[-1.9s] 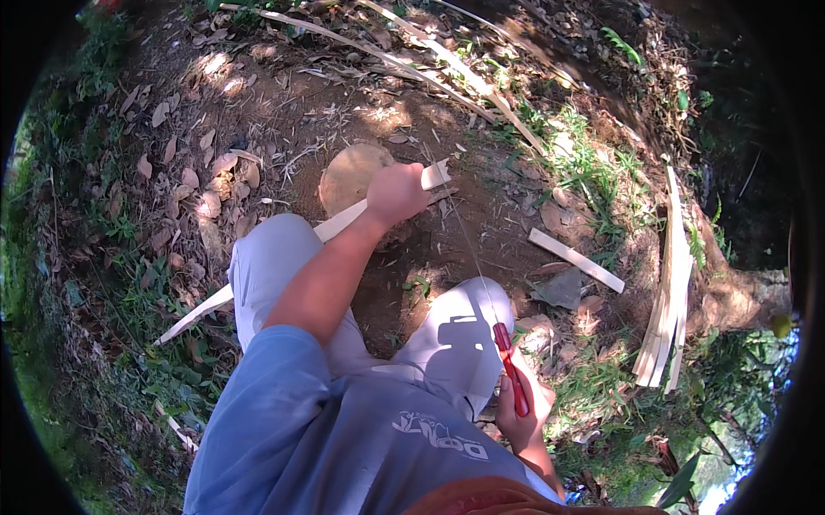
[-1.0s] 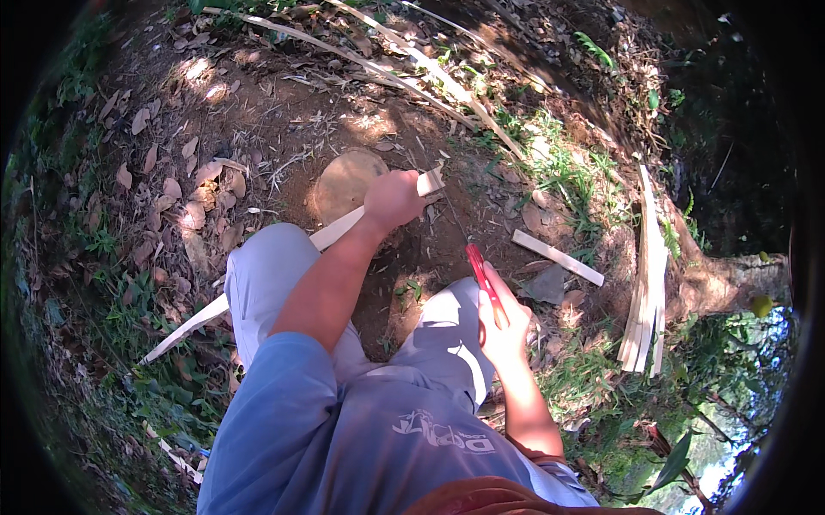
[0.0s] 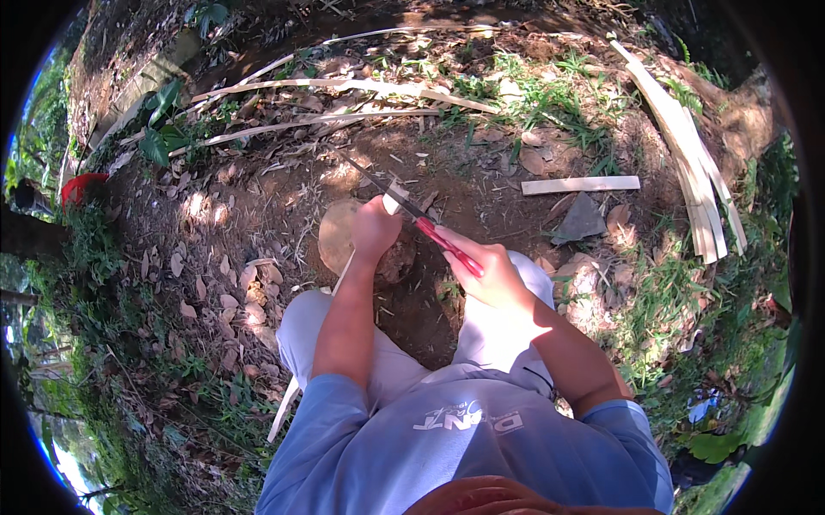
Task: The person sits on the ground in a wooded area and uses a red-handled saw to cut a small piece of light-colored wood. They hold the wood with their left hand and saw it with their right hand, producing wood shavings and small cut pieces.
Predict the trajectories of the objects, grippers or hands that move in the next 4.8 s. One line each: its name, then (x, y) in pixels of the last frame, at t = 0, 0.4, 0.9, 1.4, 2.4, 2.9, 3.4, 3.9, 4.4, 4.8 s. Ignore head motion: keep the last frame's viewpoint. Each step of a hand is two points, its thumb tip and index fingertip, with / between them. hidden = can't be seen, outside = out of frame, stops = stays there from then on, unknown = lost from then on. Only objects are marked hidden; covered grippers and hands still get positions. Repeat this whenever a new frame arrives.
red-handled saw: (415, 215) (604, 336) (563, 281) (486, 222) (376, 175) (379, 180) (388, 189) (429, 221) (470, 261) (461, 260)
long light-colored wood strip: (339, 283) (383, 199) (378, 197) (345, 275) (351, 276) (350, 277) (351, 276) (349, 278) (344, 277) (337, 278)
right hand: (447, 259)/(440, 226) (636, 395)/(647, 367) (599, 344)/(601, 316) (551, 275)/(540, 244) (418, 192)/(410, 171) (418, 202)/(410, 181) (422, 213)/(414, 190) (464, 255)/(457, 226) (520, 315)/(498, 277) (490, 319)/(487, 285)

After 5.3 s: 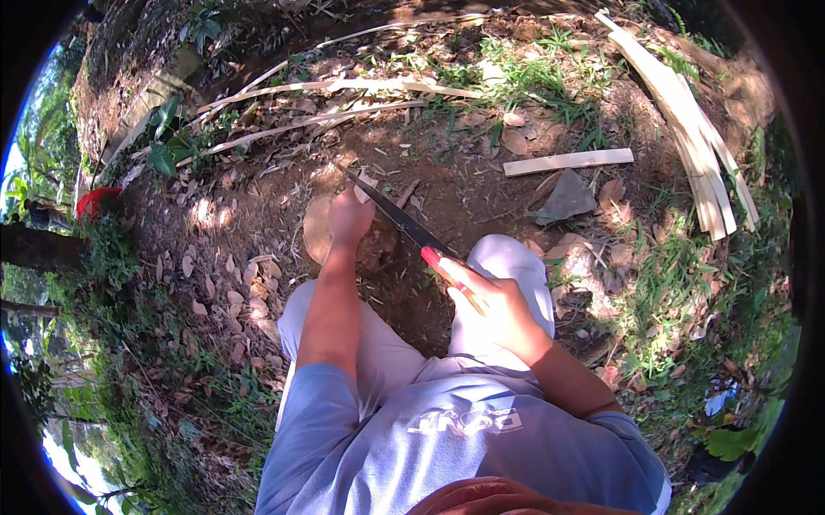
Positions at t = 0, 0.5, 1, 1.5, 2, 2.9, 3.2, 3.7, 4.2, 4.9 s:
red-handled saw: (421, 239) (424, 242) (437, 242) (416, 228) (404, 216) (399, 213) (394, 209) (327, 157) (321, 160) (317, 165)
long light-colored wood strip: (286, 390) (330, 264) (332, 263) (331, 263) (332, 261) (327, 261) (329, 258) (329, 266) stops
left hand: (371, 198)/(357, 192) (377, 193)/(360, 185) (380, 189)/(369, 190) (372, 190)/(370, 189) (375, 181)/(370, 183) (371, 181)/(362, 187) (370, 183)/(362, 186) (367, 183)/(363, 182) stops
right hand: (453, 300)/(447, 263) (456, 296)/(450, 262) (475, 291)/(461, 257) (454, 266)/(441, 237) (445, 249)/(432, 219) (439, 248)/(429, 218) (440, 236)/(432, 206) (353, 157)/(349, 141) (341, 162)/(339, 147) (336, 173)/(334, 159)

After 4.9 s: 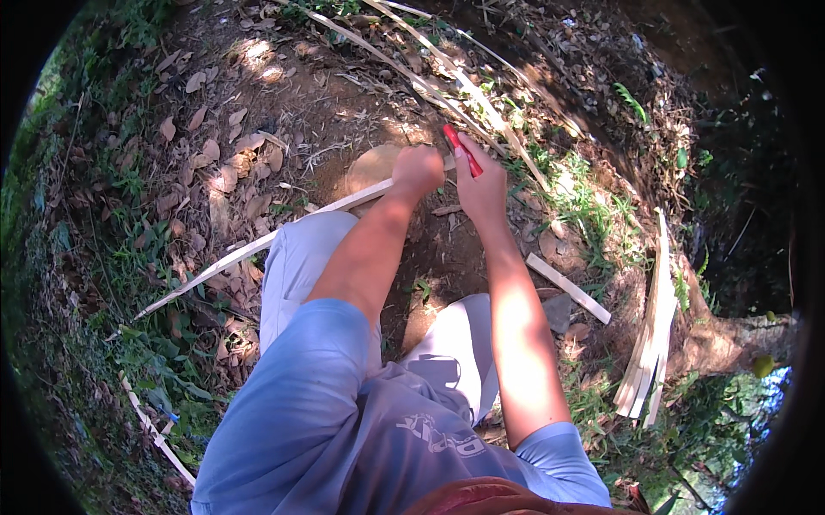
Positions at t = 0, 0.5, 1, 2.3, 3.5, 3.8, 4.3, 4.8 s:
red-handled saw: (447, 129) (507, 261) (488, 210) (459, 144) (502, 261) (485, 192) (469, 190) (500, 318)
long light-colored wood strip: (336, 206) (340, 204) (337, 204) (333, 205) (352, 210) (356, 204) (355, 210) (350, 211)
left hand: (434, 170)/(433, 168) (438, 172)/(432, 169) (434, 171)/(430, 168) (437, 173)/(433, 170) (441, 190)/(434, 180) stops
right hand: (459, 152)/(461, 139) (521, 308)/(526, 278) (502, 253)/(506, 228) (472, 177)/(477, 157) (509, 314)/(521, 288) (498, 238)/(508, 215) (480, 235)/(484, 212) (507, 357)/(515, 332)

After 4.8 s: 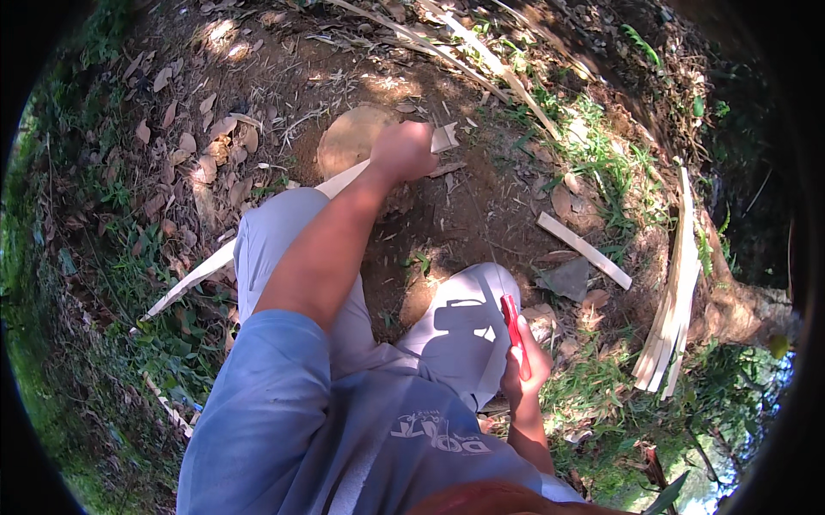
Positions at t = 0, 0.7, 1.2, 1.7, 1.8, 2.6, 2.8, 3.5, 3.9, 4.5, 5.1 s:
red-handled saw: (504, 299) (456, 149) (503, 306) (445, 117) (442, 117) (526, 247) (504, 270) (494, 265) (486, 233) (436, 106) (511, 283)
long light-colored wood strip: (330, 187) (328, 186) (331, 187) (333, 186) (332, 187) (333, 186) (332, 183) (214, 271) (331, 187) stops
right hand: (512, 344)/(522, 314) (471, 198)/(476, 169) (512, 365)/(523, 333) (451, 160)/(457, 133) (449, 157)/(455, 130) (536, 329)/(547, 294) (522, 340)/(529, 308) (497, 357)/(515, 311) (501, 292)/(510, 253) (451, 149)/(454, 121) (526, 351)/(537, 316)

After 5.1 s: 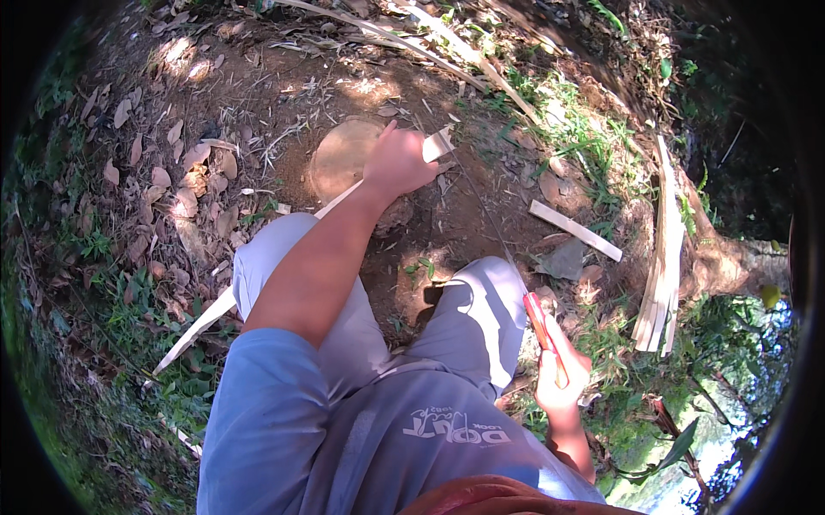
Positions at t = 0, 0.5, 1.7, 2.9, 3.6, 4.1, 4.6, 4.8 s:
red-handled saw: (525, 288) (441, 132) (447, 138) (510, 275) (474, 190) (484, 196) (471, 174) (501, 259)
long light-colored wood strip: (326, 209) (323, 212) (319, 211) (416, 147) (407, 145) (413, 146) (217, 332) (219, 325)
left hand: (429, 164)/(418, 157) (427, 165)/(417, 159) (424, 162)/(414, 157) (412, 164)/(402, 156) (409, 163)/(399, 156) (409, 162)/(392, 157) (413, 159)/(397, 152) (411, 155)/(400, 148)
right hand: (546, 348)/(552, 316) (466, 184)/(467, 154) (471, 185)/(474, 155) (523, 350)/(533, 318) (480, 258)/(491, 224) (483, 265)/(494, 227) (471, 243)/(485, 207) (508, 328)/(513, 292)

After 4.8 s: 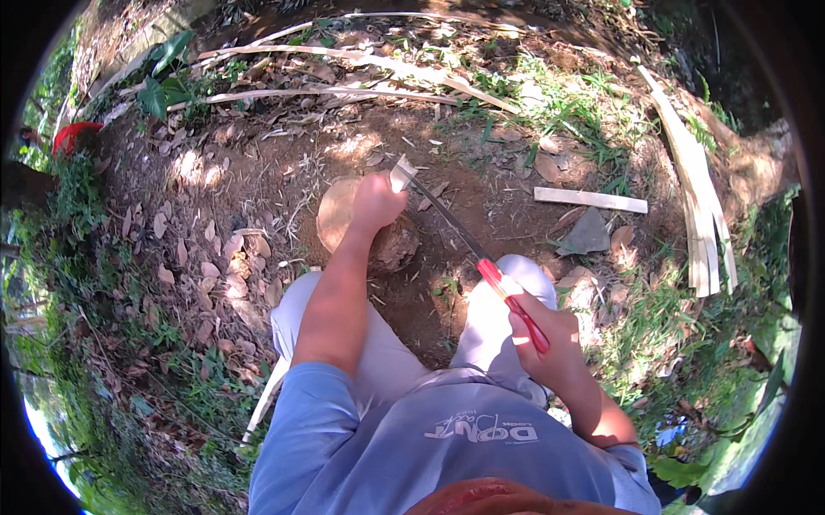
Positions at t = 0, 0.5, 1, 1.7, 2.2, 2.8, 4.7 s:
red-handled saw: (478, 255) (457, 254) (419, 186) (476, 226) (424, 191) (470, 224) (434, 192)
long light-colored wood strip: (277, 373) (341, 264) (339, 265) (342, 261) (338, 266) (343, 263) (294, 342)
left hand: (401, 191)/(391, 188) (409, 191)/(401, 187) (408, 192)/(401, 189) (407, 190)/(400, 188) (408, 191)/(401, 189) (409, 190)/(403, 186) (417, 191)/(412, 186)
right hand: (507, 317)/(500, 281) (511, 307)/(499, 261) (451, 218)/(444, 189) (513, 269)/(504, 236) (456, 227)/(447, 195) (506, 268)/(501, 236) (476, 224)/(467, 195)

